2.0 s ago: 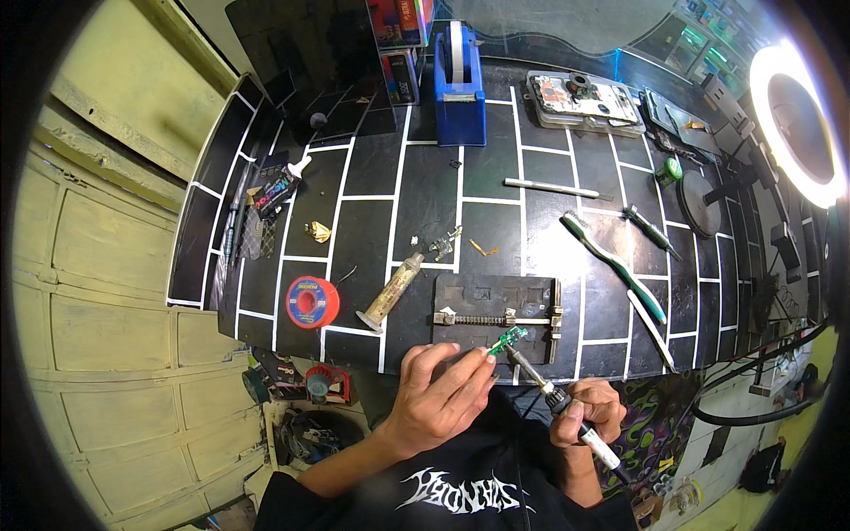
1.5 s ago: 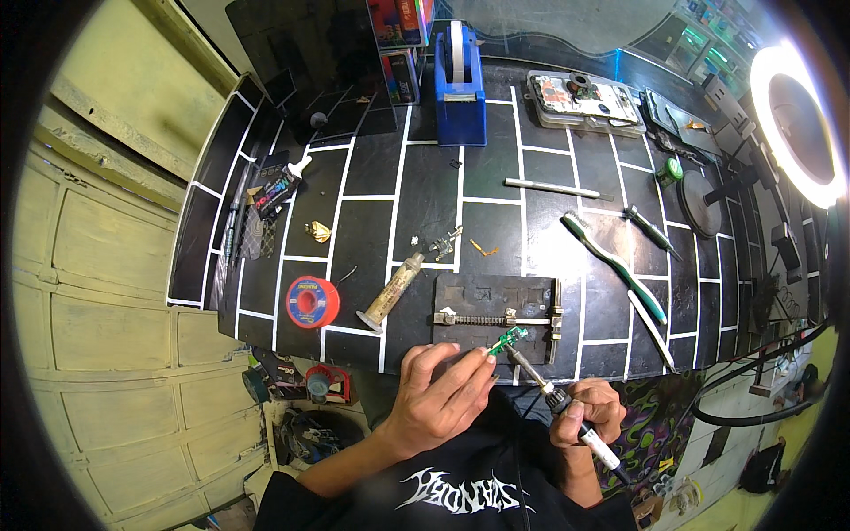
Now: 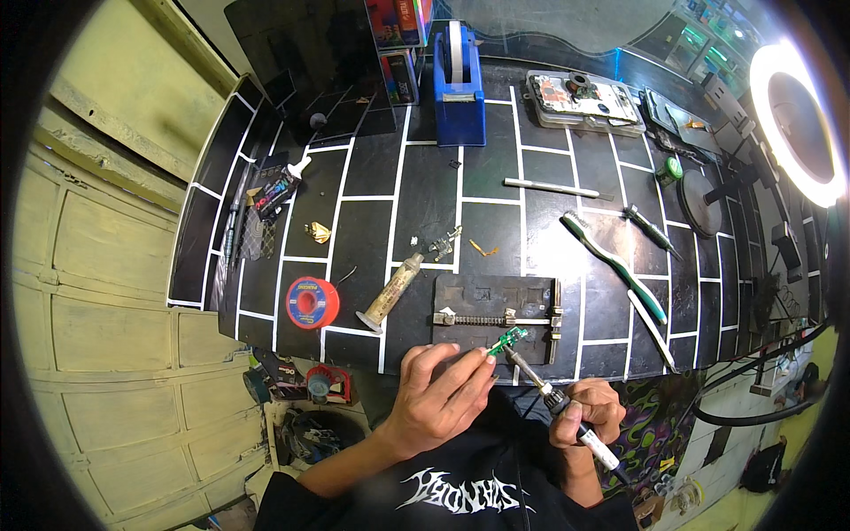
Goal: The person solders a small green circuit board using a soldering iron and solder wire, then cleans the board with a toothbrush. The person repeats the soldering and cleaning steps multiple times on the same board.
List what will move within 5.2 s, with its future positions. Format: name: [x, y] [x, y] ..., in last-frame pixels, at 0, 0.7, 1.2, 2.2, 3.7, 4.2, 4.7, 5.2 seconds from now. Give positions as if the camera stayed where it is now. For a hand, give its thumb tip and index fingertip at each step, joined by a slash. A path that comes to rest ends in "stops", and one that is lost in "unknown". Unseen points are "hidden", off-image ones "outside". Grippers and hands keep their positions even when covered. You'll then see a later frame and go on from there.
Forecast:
soldering iron: [558, 402] [558, 403] [558, 401] [598, 347] [597, 367] [597, 358] [589, 360] [589, 360]
left hand: [481, 385]/[490, 360] [483, 385]/[490, 361] [481, 384]/[490, 361] [480, 386]/[488, 361] [520, 411]/[526, 361] [520, 406]/[526, 359] [516, 400]/[529, 360] [508, 399]/[529, 363]
right hand: [571, 398]/[587, 414] [572, 401]/[588, 413] [570, 400]/[588, 412] [611, 326]/[629, 342] [613, 350]/[623, 371] [615, 336]/[625, 358] [604, 339]/[617, 360] [605, 340]/[616, 361]

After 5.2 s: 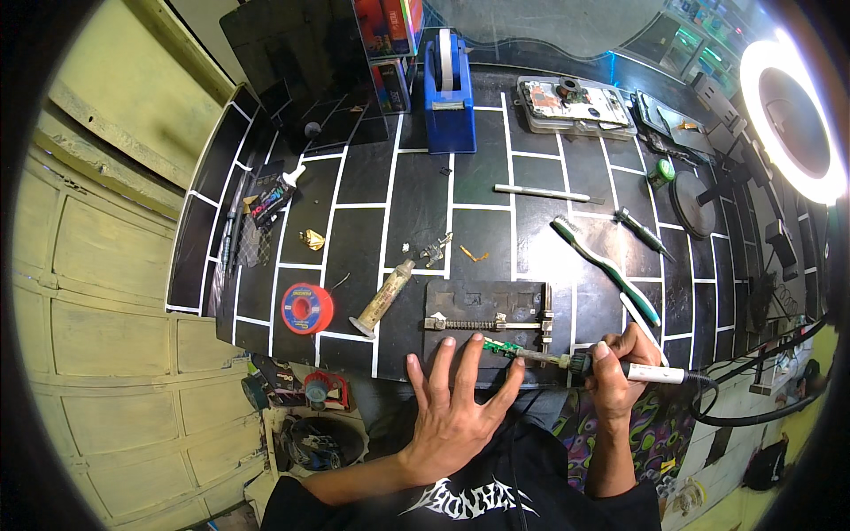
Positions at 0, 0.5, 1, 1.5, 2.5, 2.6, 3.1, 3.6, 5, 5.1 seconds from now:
small green circuit board: [499, 348] [500, 347] [500, 347] [501, 350] [499, 346] [500, 346] [501, 345] [501, 344] [507, 357] [515, 374]
soldering iron: [582, 364] [581, 365] [585, 364] [591, 366] [592, 378] [589, 381] [565, 392] [569, 392] [605, 352] [597, 346]
right hand: [598, 343]/[610, 364] [595, 344]/[610, 365] [598, 343]/[611, 366] [612, 342]/[622, 367] [613, 363]/[619, 380] [609, 367]/[618, 384] [580, 379]/[598, 397] [584, 379]/[601, 397] [587, 385]/[622, 354] [575, 386]/[611, 354]

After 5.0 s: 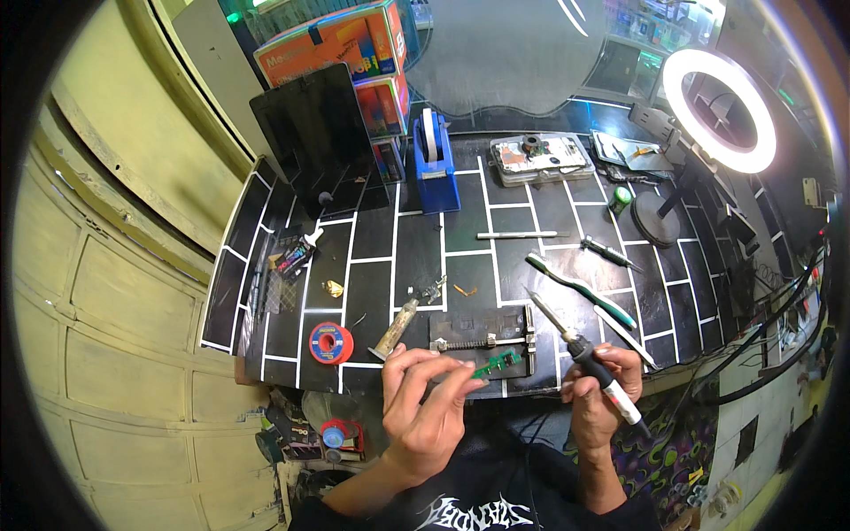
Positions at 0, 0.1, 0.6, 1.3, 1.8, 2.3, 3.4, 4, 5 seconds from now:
small green circuit board: [497, 364] [503, 372] [514, 391] [517, 402] [518, 406] [513, 408] [483, 372] stops
soldering iron: [582, 352] [571, 346] [557, 365] [569, 369] [572, 376] [568, 373] [575, 374] [586, 364] [569, 382]
left hand: [473, 382]/[472, 365] [476, 389]/[476, 369] [489, 413]/[489, 389] [489, 412]/[480, 396] [486, 419]/[490, 407] [487, 424]/[485, 408] [481, 404]/[475, 394] [359, 327]/[339, 310] [449, 386]/[461, 370]
right hand: [571, 381]/[598, 352] [559, 382]/[585, 350] [521, 403]/[561, 374] [523, 409]/[574, 378] [525, 414]/[578, 383] [530, 410]/[577, 381] [577, 390]/[593, 374] [594, 375]/[604, 362] [586, 367]/[586, 371]

